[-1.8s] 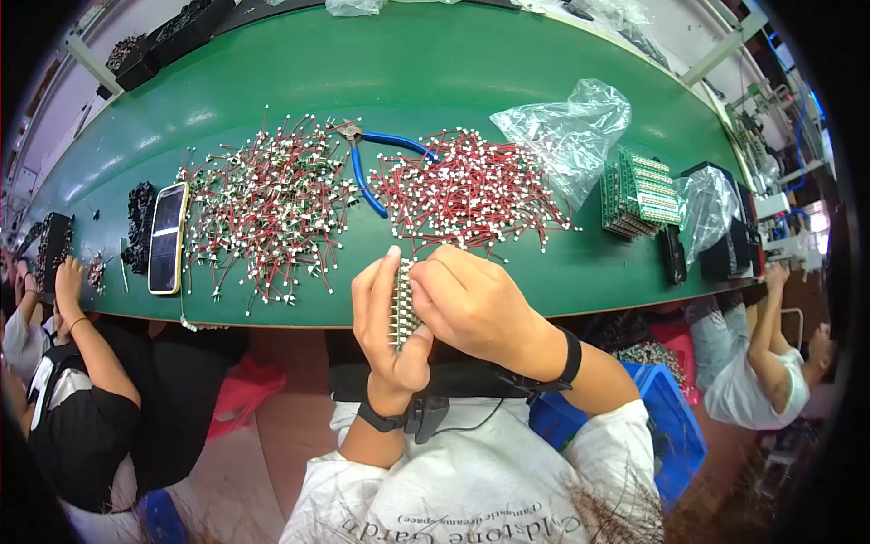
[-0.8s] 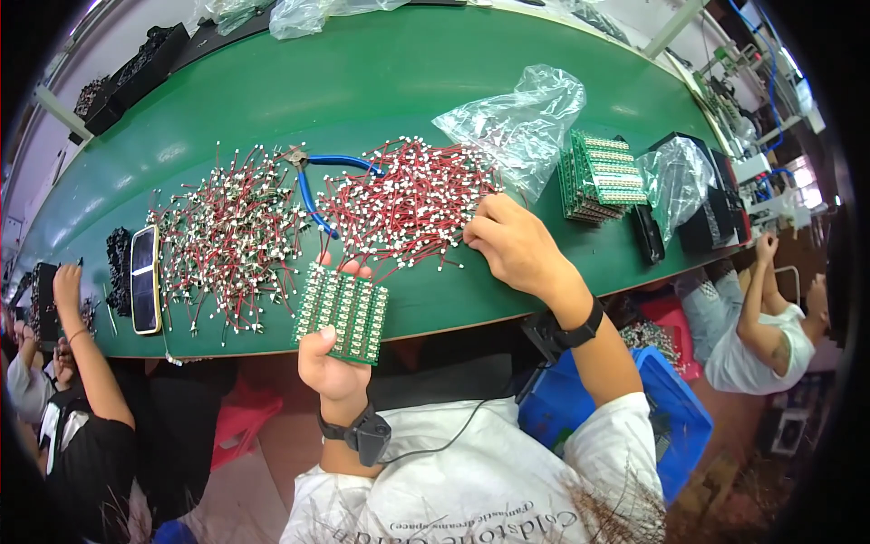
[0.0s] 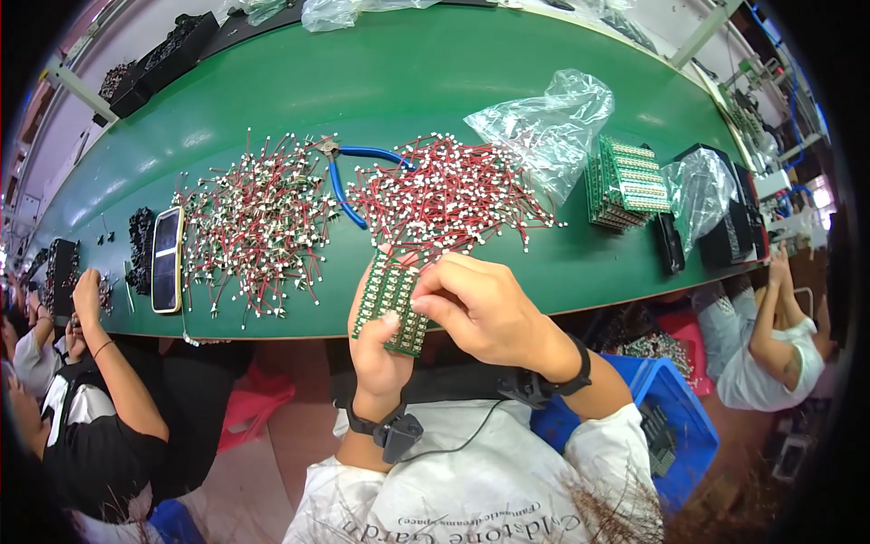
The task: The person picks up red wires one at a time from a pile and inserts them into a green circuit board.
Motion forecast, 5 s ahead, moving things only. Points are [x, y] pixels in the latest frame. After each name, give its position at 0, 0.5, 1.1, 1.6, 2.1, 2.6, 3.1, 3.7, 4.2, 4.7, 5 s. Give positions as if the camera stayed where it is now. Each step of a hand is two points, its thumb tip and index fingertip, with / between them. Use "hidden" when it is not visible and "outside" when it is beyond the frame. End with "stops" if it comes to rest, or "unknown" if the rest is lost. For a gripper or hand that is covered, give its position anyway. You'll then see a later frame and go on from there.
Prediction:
green circuit board: [391, 302] [389, 302] [393, 303] [400, 307] [395, 319] [379, 306] [375, 308] [379, 305] [372, 305] [385, 300] [392, 303]
red wire with white plugs: [423, 269] [406, 262] [416, 275] [416, 289] [421, 294] [425, 278] [421, 280] hidden hidden hidden hidden
red wire with white plugs: hidden hidden hidden hidden hidden hidden [486, 231] [446, 262] [404, 278] [419, 273] [429, 277]
left hand: [389, 320]/[390, 258] [412, 335]/[391, 260] [409, 329]/[389, 260] [415, 332]/[395, 262] [405, 350]/[396, 275] [388, 331]/[374, 261] [385, 334]/[371, 264] [391, 330]/[375, 262] [391, 338]/[380, 265] [404, 333]/[391, 261] [408, 332]/[394, 258]
right hand: [422, 304]/[424, 294] [410, 293]/[409, 280] [408, 284]/[406, 273] [421, 298]/[418, 286] [419, 295]/[426, 289] [503, 223]/[504, 214] [503, 225]/[503, 218] [451, 269]/[449, 264] [407, 293]/[407, 286] [415, 293]/[418, 290] [422, 296]/[424, 293]

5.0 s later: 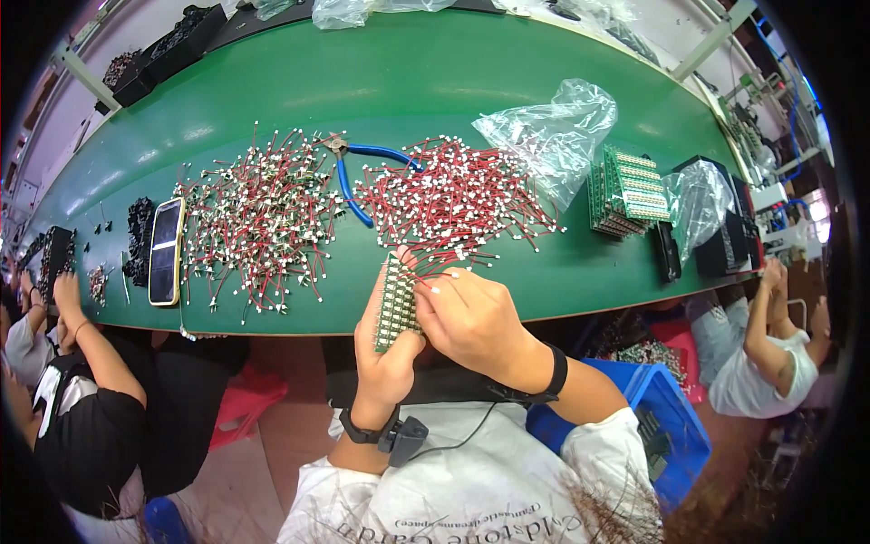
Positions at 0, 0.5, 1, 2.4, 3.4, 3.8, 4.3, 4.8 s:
green circuit board: [397, 302] [400, 309] [394, 314] [349, 302] [383, 305] [386, 310] [374, 315] [334, 310]
red wire with white plugs: [435, 276] [431, 284] [423, 293] [384, 284] hidden hidden hidden hidden
red wire with white plugs: hidden hidden hidden [455, 236] [409, 263] [410, 275] [391, 274] hidden
left hand: [412, 331]/[400, 257] [408, 341]/[400, 267] [402, 348]/[388, 266] [363, 333]/[341, 258] [414, 312]/[364, 251] [407, 318]/[368, 259] [385, 338]/[358, 262] [352, 337]/[309, 262]
right hand: [427, 295]/[430, 293] [428, 305]/[434, 305] [422, 301]/[422, 295] [465, 235]/[466, 234] [400, 298]/[403, 286] [404, 302]/[404, 292] [391, 297]/[393, 291] [424, 182]/[421, 175]

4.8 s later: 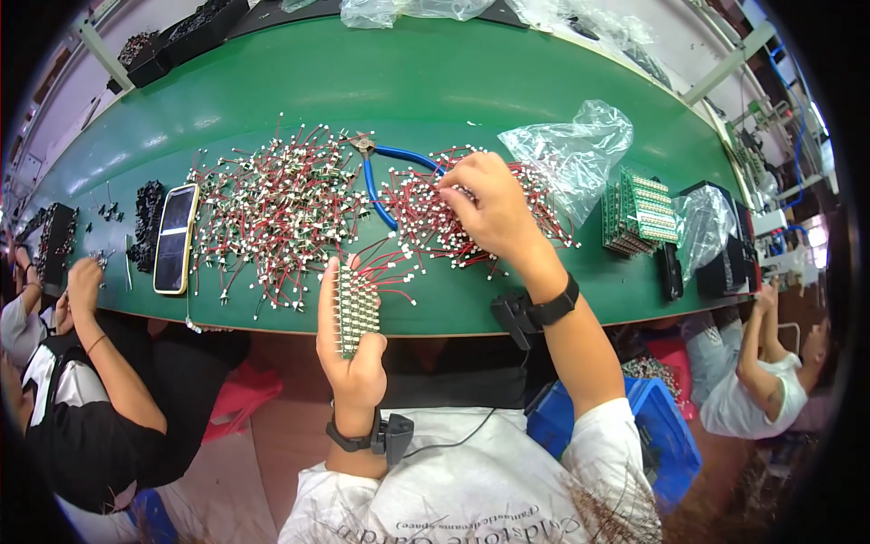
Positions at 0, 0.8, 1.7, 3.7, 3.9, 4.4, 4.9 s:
green circuit board: [356, 310] [392, 301] [398, 311] [389, 299] [388, 303] [391, 305] [387, 312]
left hand: [372, 338]/[333, 259] [414, 322]/[383, 256] [411, 345]/[394, 269] [404, 333]/[386, 263] [406, 339]/[411, 296] [410, 341]/[412, 287] [405, 348]/[407, 289]
right hand: [450, 189]/[448, 182] [419, 298]/[420, 289] [418, 301]/[422, 293] [425, 310]/[426, 301] [418, 299]/[420, 290] [419, 303]/[420, 298] [421, 307]/[412, 295]

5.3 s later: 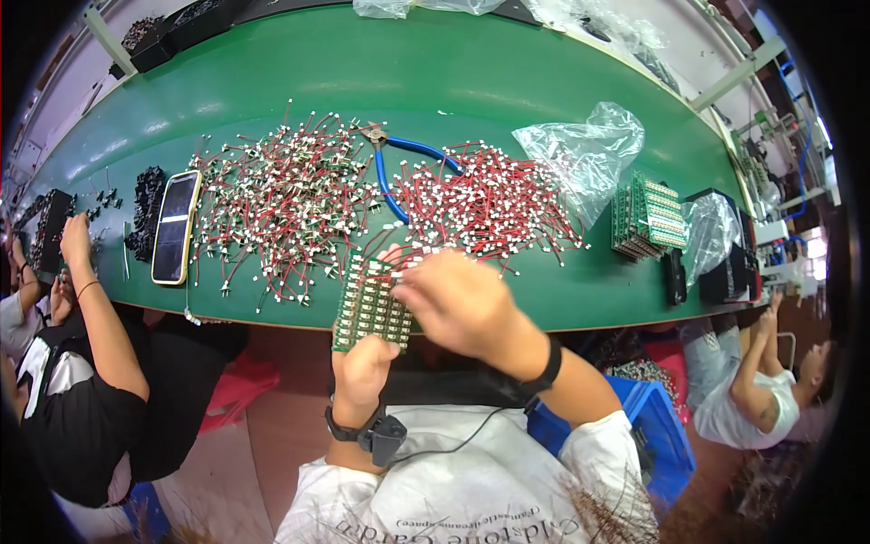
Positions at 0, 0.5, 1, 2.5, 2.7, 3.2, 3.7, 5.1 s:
green circuit board: [370, 303] [358, 296] [364, 290] [390, 301] [397, 304] [330, 304] [340, 303] [376, 294]
red wire with white plugs: hidden hidden [512, 190] [411, 270] [417, 271] hidden hidden hidden
left hand: [384, 347]/[379, 269] [371, 335]/[355, 266] [374, 324]/[359, 251] [410, 318]/[376, 248] [408, 327]/[382, 251] [348, 329]/[297, 252] [357, 333]/[308, 250] [410, 306]/[364, 248]
right hand: [420, 281]/[421, 273] [466, 175]/[464, 165] [519, 176]/[511, 182] [419, 310]/[411, 299] [426, 305]/[418, 293] [413, 193]/[415, 181] [408, 202]/[406, 194] [399, 305]/[397, 297]

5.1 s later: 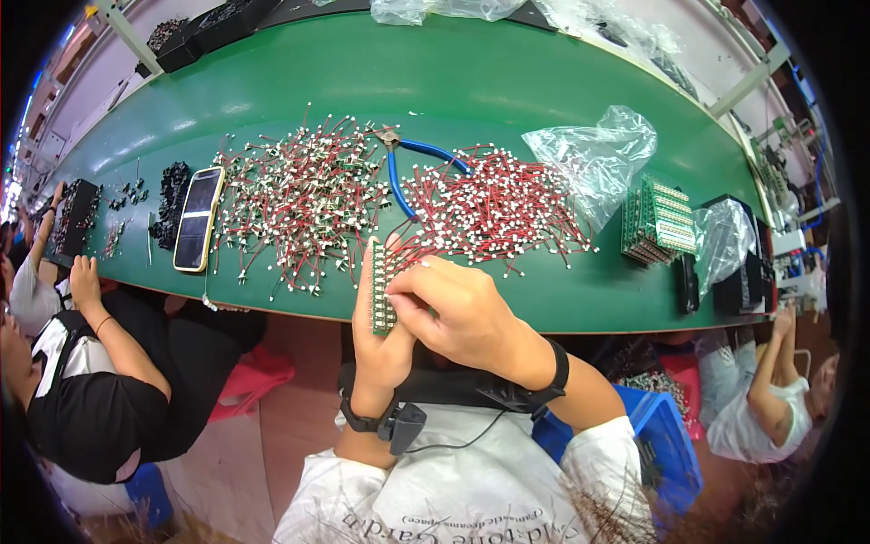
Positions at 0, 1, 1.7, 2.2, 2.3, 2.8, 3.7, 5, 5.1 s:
green circuit board: [382, 287] [372, 299] [360, 292] [375, 290] [380, 287] [391, 290] [397, 291] [343, 296] [353, 293]
red wire with white plugs: hidden hidden hidden [481, 227] [477, 249] [415, 276] [422, 275] hidden hidden
left hand: [414, 299]/[372, 243] [395, 316]/[357, 247] [372, 317]/[335, 247] [388, 315]/[351, 240] [394, 311]/[357, 239] [418, 298]/[373, 241] [418, 302]/[387, 243] [361, 327]/[331, 256] [363, 323]/[334, 252]
right hand: [400, 297]/[398, 288] [396, 305]/[388, 289] [483, 222]/[487, 216] [480, 235]/[482, 228] [471, 262]/[472, 249] [410, 308]/[409, 301] [416, 309]/[413, 303] [458, 217]/[462, 207] [469, 207]/[474, 198]

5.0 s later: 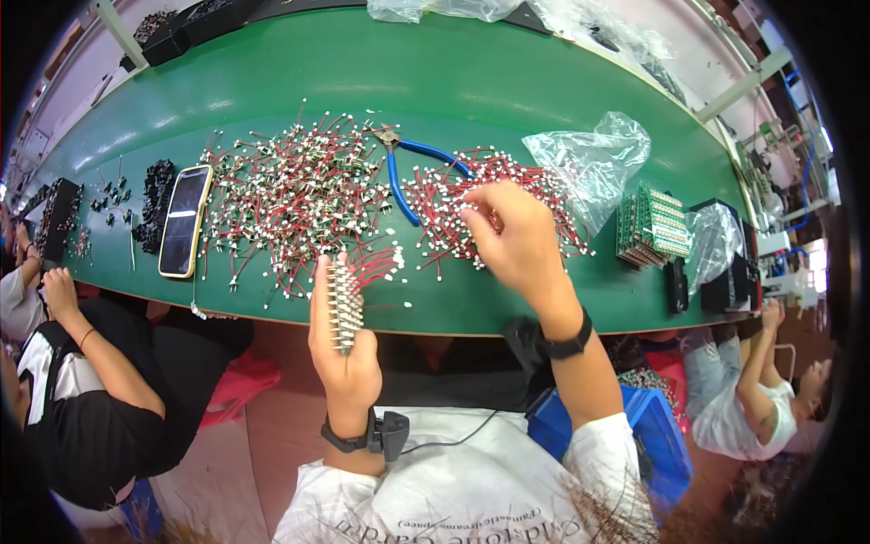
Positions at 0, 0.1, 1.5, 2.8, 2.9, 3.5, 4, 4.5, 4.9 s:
green circuit board: [345, 303] [355, 299] [415, 293] [347, 305] [346, 305] [393, 289] [401, 295] stops
red wire with white plugs: hidden hidden [439, 289] [380, 309] [377, 308] [430, 292] hidden hidden hidden
red wire with white plugs: hidden hidden hidden [440, 252] [438, 252] [456, 297] [437, 295] [427, 303] [431, 307]
left hand: [364, 335]/[332, 260] [366, 331]/[335, 257] [443, 306]/[401, 241] [359, 333]/[317, 256] [360, 338]/[318, 257] [406, 316]/[366, 243] [427, 301]/[376, 249] [430, 304]/[373, 251] [434, 306]/[380, 248]
right hand: [464, 221]/[467, 211] [472, 210]/[477, 201] [432, 318]/[435, 309] [441, 226]/[444, 221] [443, 227]/[445, 222] [450, 327]/[452, 321] [433, 328]/[431, 315] [427, 330]/[426, 322] [433, 325]/[431, 323]

